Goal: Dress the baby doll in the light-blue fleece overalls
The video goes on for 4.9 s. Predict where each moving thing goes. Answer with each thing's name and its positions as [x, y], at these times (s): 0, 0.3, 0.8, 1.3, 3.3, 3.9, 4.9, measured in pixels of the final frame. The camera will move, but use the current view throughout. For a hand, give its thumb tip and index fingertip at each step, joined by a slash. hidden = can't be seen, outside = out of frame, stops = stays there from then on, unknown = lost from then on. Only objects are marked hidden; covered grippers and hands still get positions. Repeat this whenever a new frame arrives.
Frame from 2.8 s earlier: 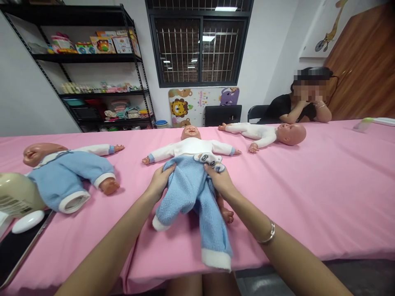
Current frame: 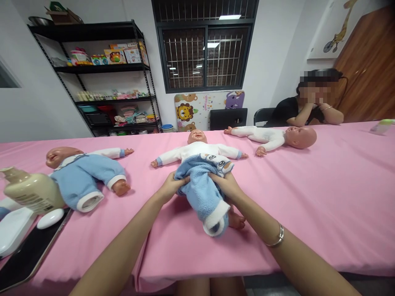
light-blue fleece overalls: [202, 189] [199, 194] [199, 198] [195, 190] [205, 208] [213, 212] [206, 186]
left hand: [192, 177]/[192, 173] [187, 170]/[187, 169] [188, 172]/[193, 172] [183, 169]/[187, 169] [212, 198]/[215, 202] [218, 192]/[225, 191] [206, 165]/[202, 164]
right hand: [207, 171]/[210, 159] [204, 174]/[204, 163] [203, 179]/[199, 175] [214, 169]/[214, 172] [218, 160]/[219, 151] [206, 174]/[206, 162] [216, 165]/[213, 163]

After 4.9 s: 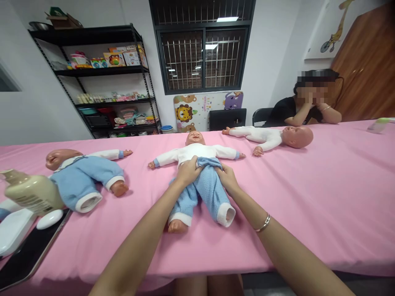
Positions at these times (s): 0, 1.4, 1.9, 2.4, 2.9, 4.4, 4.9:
baby doll in white top with blue cuffs: [197, 158] [196, 162] [194, 166] [193, 164] [194, 166] [197, 167] [200, 165]
left hand: [203, 166]/[199, 165] [186, 174]/[185, 166] [186, 177]/[190, 176] [181, 169]/[183, 168] [175, 166]/[175, 174] [179, 176]/[184, 173] [185, 182]/[186, 173]
right hand: [213, 165]/[209, 164] [218, 170]/[214, 165] [210, 174]/[209, 173] [211, 169]/[208, 165] unknown

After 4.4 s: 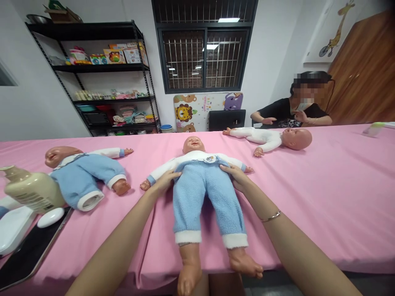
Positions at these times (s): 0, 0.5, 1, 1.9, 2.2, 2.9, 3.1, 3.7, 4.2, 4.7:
light-blue fleece overalls: [206, 185] [211, 182] [211, 189] [211, 192] [210, 193] [210, 192] [208, 192] [205, 196] stops
left hand: [183, 175]/[187, 172] [187, 181]/[189, 172] [178, 183]/[180, 180] [190, 173]/[189, 165] [172, 159]/[167, 158] [183, 170]/[179, 170] [178, 165]/[176, 161] [172, 174]/[165, 165] [172, 173]/[168, 171] [172, 165]/[170, 155]
right hand: [219, 165]/[216, 164] [223, 155]/[218, 153] unknown

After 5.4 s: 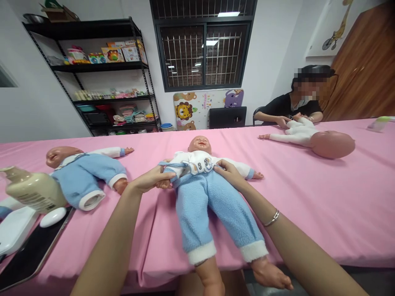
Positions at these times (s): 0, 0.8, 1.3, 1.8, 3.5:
left hand: [177, 175]/[179, 167] [185, 154]/[184, 160] [181, 144]/[179, 152] [242, 188]/[231, 188] [216, 166]/[214, 156]
right hand: [213, 167]/[215, 169] [211, 167]/[215, 169] [213, 163]/[217, 167] [230, 153]/[227, 164] unknown

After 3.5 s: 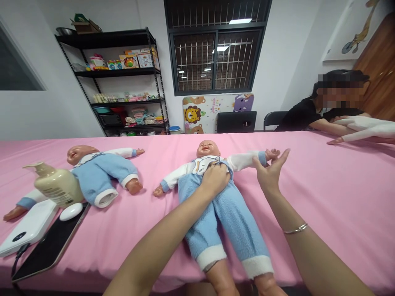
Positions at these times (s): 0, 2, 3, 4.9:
left hand: [228, 171]/[225, 161] [233, 171]/[228, 159] [195, 174]/[186, 180] [190, 182]/[184, 186]

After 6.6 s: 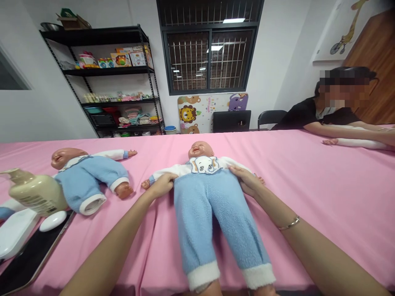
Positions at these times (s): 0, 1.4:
left hand: [172, 186]/[175, 188] [183, 177]/[180, 184]
right hand: [228, 169]/[226, 169] [182, 289]/[193, 287]

